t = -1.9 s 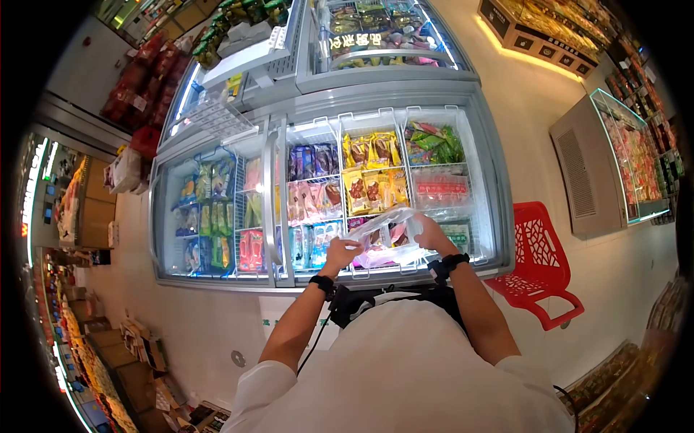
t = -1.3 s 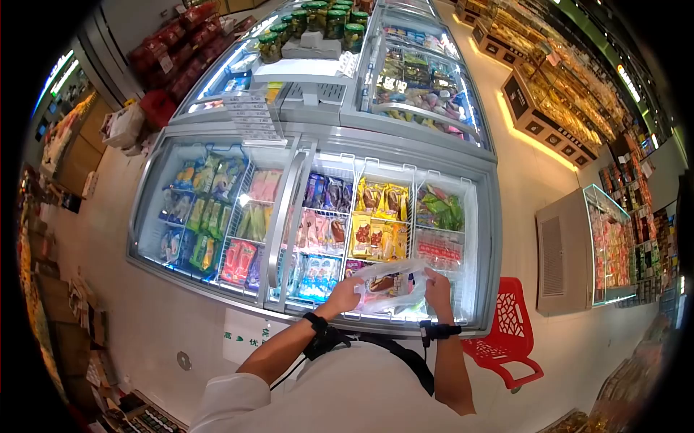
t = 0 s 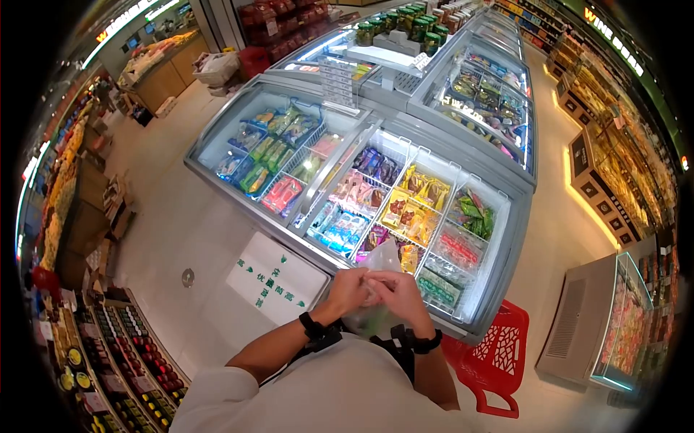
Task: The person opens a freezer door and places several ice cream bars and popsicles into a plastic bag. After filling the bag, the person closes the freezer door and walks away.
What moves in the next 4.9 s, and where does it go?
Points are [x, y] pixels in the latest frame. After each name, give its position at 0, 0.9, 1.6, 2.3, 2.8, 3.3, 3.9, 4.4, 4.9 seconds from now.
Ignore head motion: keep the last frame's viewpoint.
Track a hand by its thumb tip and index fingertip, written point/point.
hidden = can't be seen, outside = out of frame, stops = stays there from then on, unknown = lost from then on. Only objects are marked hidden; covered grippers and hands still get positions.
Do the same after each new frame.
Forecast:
clear plastic bag: [378, 279] [247, 297] [183, 302] [149, 275] [127, 248] [136, 198] [163, 149] [170, 134] [179, 131]
left hand: [368, 284]/[371, 278] [236, 304]/[239, 302] [169, 299]/[172, 301] [138, 270]/[142, 273] [122, 244]/[123, 247] [129, 196]/[130, 198] [155, 147]/[156, 149] [166, 132]/[166, 135] [173, 129]/[172, 131]
right hand: [373, 284]/[368, 275] [325, 289]/[326, 283] [307, 356]/[309, 354] [256, 329]/[257, 328] [209, 288]/[209, 290] [211, 240]/[211, 243] [211, 220]/[212, 222] [204, 221]/[206, 224] [229, 220]/[230, 223]

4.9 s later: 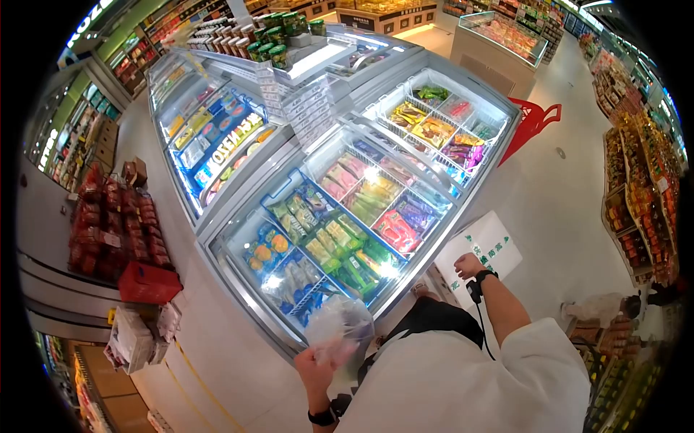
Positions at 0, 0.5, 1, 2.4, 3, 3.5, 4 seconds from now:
clear plastic bag: [339, 329] [389, 252] [411, 219] [387, 203] [395, 183] [400, 182] [397, 196]
sliding glass freezer door: [338, 225] [345, 212] [352, 207] [424, 145] [431, 136] stops
left hand: [328, 346]/[331, 349] [375, 274]/[378, 277] [400, 232]/[404, 238] [381, 211]/[377, 211] [388, 186]/[390, 193] [392, 184]/[399, 191] [393, 204]/[394, 210]
right hand: [456, 264]/[455, 266] [440, 170]/[442, 161] [430, 167]/[431, 162] [466, 119]/[470, 111] [450, 134]/[461, 126] [459, 126]/[468, 119] [457, 127]/[461, 117]

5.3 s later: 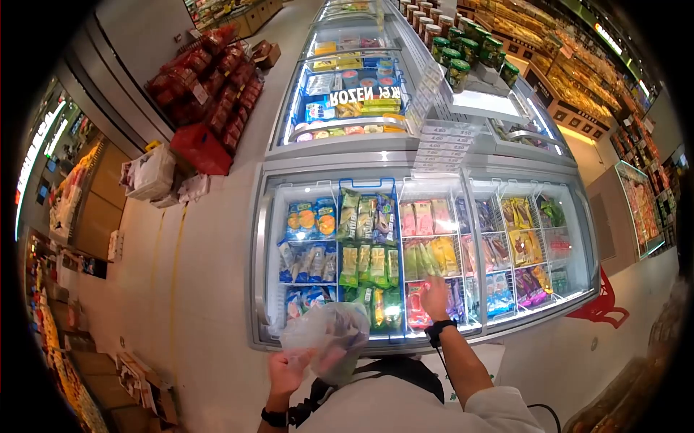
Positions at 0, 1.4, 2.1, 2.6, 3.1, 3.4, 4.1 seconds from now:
clear plastic bag: [326, 339] [255, 348] [359, 334] [396, 332] [381, 337] [353, 345] [301, 317]
sliding glass freezer door: [365, 258] [369, 256] [438, 251] [480, 249] [515, 252] [518, 251] [506, 254]
left hand: [310, 353]/[312, 357] [229, 357]/[232, 361] [323, 346]/[327, 350] [368, 341]/[368, 345] [353, 351]/[355, 355] [327, 355]/[331, 358] [303, 325]/[306, 313]
right hand: [427, 288]/[428, 278] [280, 301]/[283, 298] [395, 298]/[393, 293] [462, 289]/[475, 270] [486, 289]/[498, 271] [481, 290]/[490, 279] [302, 314]/[307, 318]

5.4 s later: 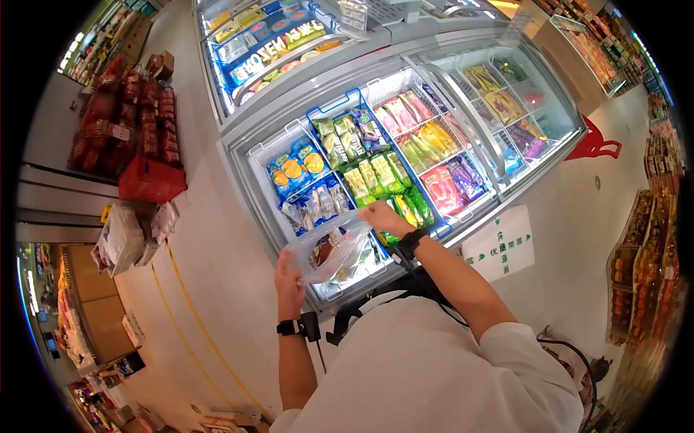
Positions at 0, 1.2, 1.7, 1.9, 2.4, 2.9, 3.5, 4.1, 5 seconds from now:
clear plastic bag: [331, 251] [352, 242] [359, 231] [353, 237] [357, 234] [354, 237] [347, 241] [344, 240] [345, 228]
red-wrapped popsicle: [438, 192] [438, 192] [438, 192] [438, 192] [437, 186] [443, 178] [347, 241] [338, 235] [347, 225]
left hand: [300, 268]/[288, 249] [323, 258]/[320, 235] [327, 247]/[315, 231] [329, 251]/[309, 231] [338, 261]/[324, 247] [341, 259]/[330, 251] [338, 271]/[316, 247] [328, 270]/[309, 245] [329, 261]/[320, 250]
right hand: [361, 213]/[369, 223] [387, 227]/[378, 221] [393, 207]/[391, 202] [434, 192]/[436, 186] [439, 192]/[439, 190] [440, 183]/[448, 182] [352, 242]/[354, 230] [371, 209]/[372, 211] [364, 201]/[370, 195]

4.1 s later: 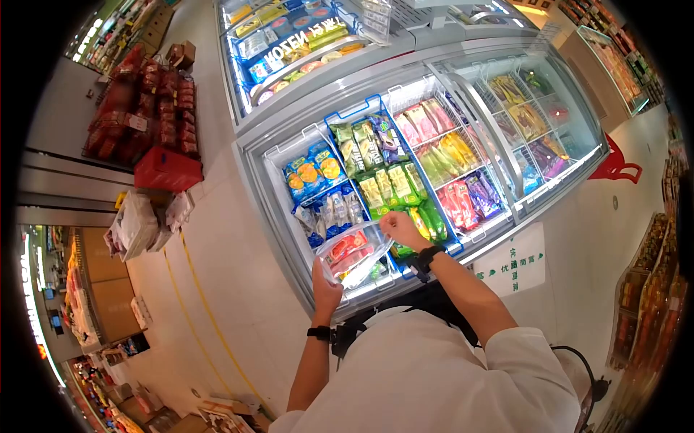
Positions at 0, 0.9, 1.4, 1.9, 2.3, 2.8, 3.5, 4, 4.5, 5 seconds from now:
clear plastic bag: [354, 255] [356, 242] [353, 246] [349, 252] [342, 255] [342, 262] [339, 252] [341, 247] [337, 251] [337, 252]
red-wrapped popsicle: [348, 250] [358, 240] [353, 243] [345, 250] [329, 251] [328, 255] [329, 248] hidden hidden hidden
green-wrapped popsicle: [374, 197] [374, 197] [380, 196] [389, 193] [339, 256] [337, 259] [337, 254] [338, 248] stops
blue and white wrapped popsicle: [355, 208] [355, 208] [355, 208] [355, 208] [355, 208] [355, 208] [355, 208] [355, 208] [355, 208] [340, 206]
left hand: [335, 283]/[319, 258] [337, 275]/[329, 263] [333, 276]/[325, 265] [342, 281]/[319, 264] [342, 289]/[312, 260] [334, 290]/[306, 268] [327, 286]/[315, 269] [317, 280]/[310, 266] [312, 286]/[305, 270] [311, 286]/[307, 271]
right hand: [383, 226]/[384, 228] [379, 212]/[384, 205] [390, 197]/[395, 197] [411, 201]/[413, 200] [347, 257]/[344, 253] [376, 239]/[375, 236] [375, 209]/[374, 205] [382, 175]/[382, 172] [338, 210]/[345, 204] [336, 207]/[343, 199]

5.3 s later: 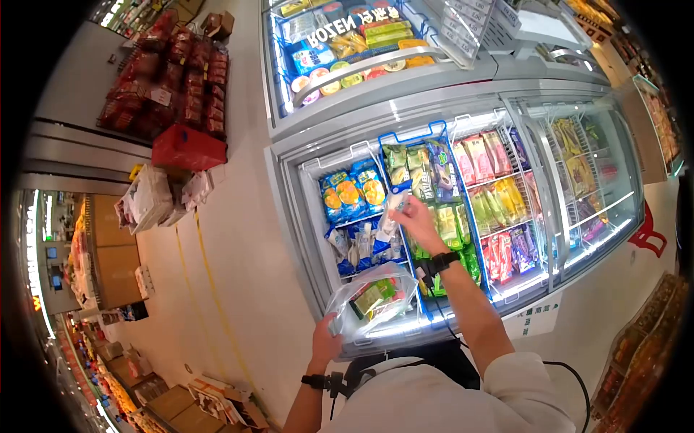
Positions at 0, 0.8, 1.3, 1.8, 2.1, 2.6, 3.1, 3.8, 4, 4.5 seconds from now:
clear plastic bag: [372, 299] [373, 300] [370, 307] [370, 311] [366, 311] [368, 309] [373, 301] [383, 302] [394, 297] [400, 297]
green-wrapped popsicle: [373, 297] [372, 297] [369, 305] [370, 305] [371, 305] [372, 304] [377, 294] [385, 292] [390, 292] [396, 288]
blue and white wrapped popsicle: [390, 221] [419, 341] [410, 303] [356, 306] [359, 300] [359, 327] [363, 318] hidden hidden hidden
left hand: [338, 336]/[336, 317] [341, 338]/[335, 320] [354, 344]/[331, 322] [358, 347]/[334, 320] [361, 349]/[332, 320] [345, 342]/[325, 315] [346, 333]/[338, 315] [359, 341]/[347, 327] [370, 350]/[357, 336] [394, 362]/[380, 350]
right hand: [391, 213]/[394, 200] [468, 313]/[378, 300] [409, 295]/[412, 286] [358, 309]/[363, 299] [360, 303]/[363, 292] [394, 312]/[399, 301] [431, 289]/[431, 287] [487, 250]/[486, 252] [492, 238]/[490, 236] [484, 224]/[482, 225]

